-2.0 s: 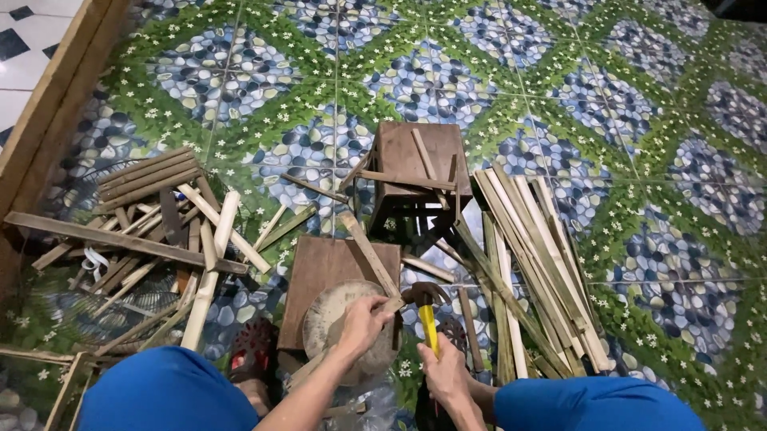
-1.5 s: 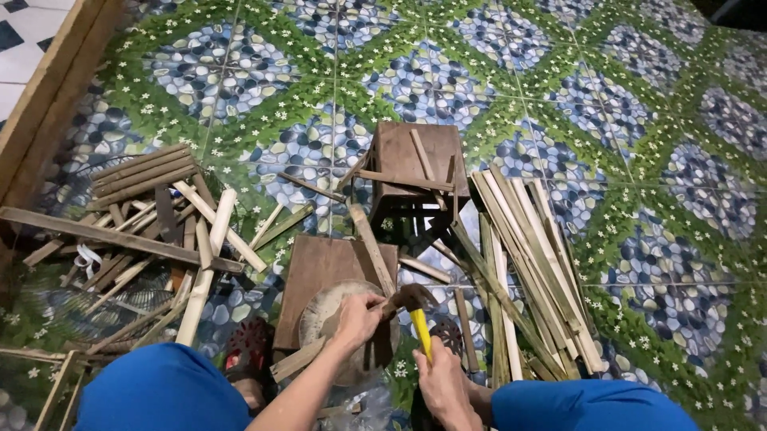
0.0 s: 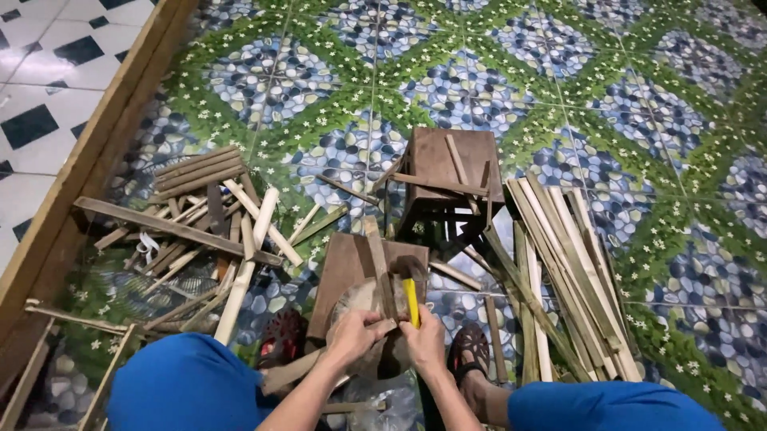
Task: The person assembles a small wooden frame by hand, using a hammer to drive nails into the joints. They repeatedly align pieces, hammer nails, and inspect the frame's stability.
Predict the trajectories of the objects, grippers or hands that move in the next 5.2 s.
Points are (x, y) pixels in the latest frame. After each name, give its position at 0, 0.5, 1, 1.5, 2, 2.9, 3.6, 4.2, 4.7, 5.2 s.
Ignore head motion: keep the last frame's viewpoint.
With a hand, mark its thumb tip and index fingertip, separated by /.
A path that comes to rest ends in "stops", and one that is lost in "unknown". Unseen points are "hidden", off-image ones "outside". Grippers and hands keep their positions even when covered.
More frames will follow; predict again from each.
claw hammer with yellow and black handle: (412, 306) (432, 350) (420, 349) (445, 340) (427, 347) (430, 343) (421, 345) (423, 344) (424, 341) (408, 336)
L-shaped frame of two nailed wooden slats: (386, 305) (385, 310) (385, 302) (383, 308) (384, 314) (380, 316) (373, 317) (352, 309) (324, 255) (310, 258)
left hand: (384, 329)/(380, 327) (376, 323)/(374, 323) (368, 319)/(368, 320) (377, 277)/(352, 258) (377, 259)/(375, 272) (368, 258)/(367, 273) (358, 265)/(361, 269) (338, 346)/(362, 311) (327, 268)/(327, 258) (314, 270)/(316, 256)
right hand: (405, 326)/(406, 316) (432, 374)/(438, 353) (424, 373)/(434, 372) (443, 362)/(449, 349) (433, 375)/(437, 368) (426, 363)/(437, 359) (419, 364)/(429, 359) (420, 359)/(428, 359) (423, 363)/(430, 353) (409, 347)/(420, 338)

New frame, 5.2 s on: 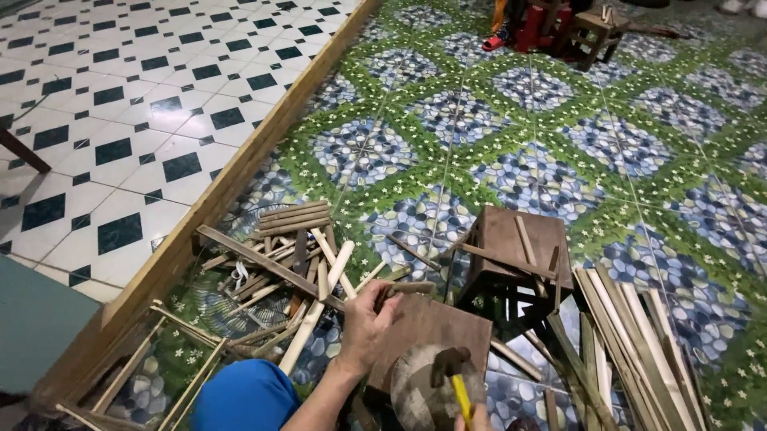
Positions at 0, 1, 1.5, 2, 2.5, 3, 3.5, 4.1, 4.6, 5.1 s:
claw hammer with yellow and black handle: (461, 399) (430, 371) stops
L-shaped frame of two nailed wooden slats: (395, 289) (414, 334) (426, 344) (431, 351) (422, 338) (399, 317) (375, 291) (367, 284) (368, 280) (362, 280)
left hand: (398, 299)/(400, 288) (416, 337)/(419, 338) (425, 354)/(428, 358) (428, 360)/(431, 361) (398, 345)/(398, 372) (402, 315)/(409, 311) (366, 286)/(369, 290) (362, 281)/(365, 282) (356, 281)/(363, 280) (356, 276)/(355, 257)
right hand: (460, 415)/(472, 406) (436, 376)/(423, 342) (446, 366)/(430, 361) (447, 371)/(431, 361) (465, 345)/(455, 337) (422, 329)/(417, 312) (492, 306)/(485, 302) (489, 300)/(482, 299) (473, 317)/(464, 315) (369, 396)/(382, 346)

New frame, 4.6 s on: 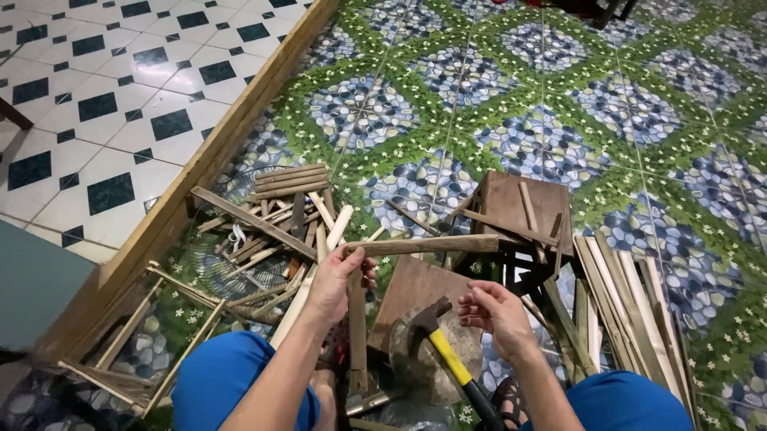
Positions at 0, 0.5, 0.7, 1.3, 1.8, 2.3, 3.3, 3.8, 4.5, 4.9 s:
L-shaped frame of two nailed wooden slats: (372, 249) (366, 249) (371, 266) (389, 279) (390, 274) (374, 265) (302, 247) (373, 253) (372, 258) (375, 259)
single flat wooden slat: hidden hidden hidden hidden hidden hidden hidden (484, 317) (490, 334) (508, 348)
left hand: (359, 250)/(366, 249) (359, 245)/(358, 225) (364, 247)/(360, 234) (383, 278)/(386, 283) (377, 266)/(375, 269) (361, 260)/(361, 258) (283, 247)/(290, 242) (348, 251)/(355, 245) (351, 253)/(356, 245) (355, 256)/(361, 248)
right hand: (478, 289)/(469, 286) (371, 365)/(385, 316) (394, 344)/(383, 324) (463, 340)/(451, 334) (508, 299)/(501, 296) (518, 267)/(497, 265) unknown

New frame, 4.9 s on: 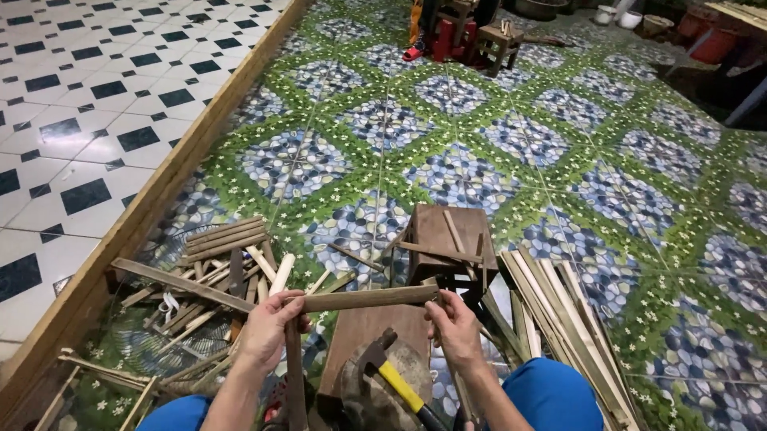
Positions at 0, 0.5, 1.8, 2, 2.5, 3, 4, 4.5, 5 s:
L-shaped frame of two nailed wooden slats: (319, 303) (331, 306) (335, 313) (336, 312) (330, 315) (321, 314) (345, 359) (342, 364) (321, 371)
single flat wooden slat: (454, 365) (449, 362) (430, 336) (422, 339) (436, 343) (438, 348) (436, 389) (434, 335) hidden
left hand: (298, 302)/(304, 294) (311, 308)/(316, 301) (324, 323)/(319, 309) (321, 322)/(318, 309) (317, 322)/(312, 309) (312, 330)/(315, 300) (372, 348)/(364, 357) (374, 338)/(376, 348) (343, 344)/(343, 358)
right hand: (431, 307)/(430, 293) (441, 298)/(440, 293) (429, 311)/(426, 287) (429, 318)/(424, 295) (428, 315)/(422, 293) (436, 305)/(429, 295) (417, 314)/(417, 314) (432, 325)/(429, 323) (441, 339)/(450, 339)

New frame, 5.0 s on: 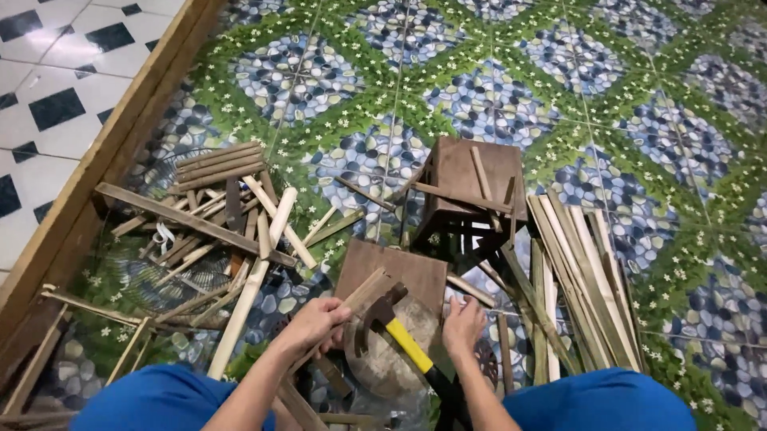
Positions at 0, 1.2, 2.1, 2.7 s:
claw hammer with yellow and black handle: (412, 350) (471, 324) (477, 323) (487, 323)
L-shaped frame of two nailed wooden slats: (318, 338) (377, 338) (377, 383) (371, 392)
left hand: (344, 310)/(343, 325) (399, 322)/(392, 322) (407, 332)/(407, 350) (408, 332)/(407, 350)
right hand: (451, 301)/(460, 300) (470, 342)/(478, 330) (475, 326)/(474, 330) (486, 326)/(489, 334)

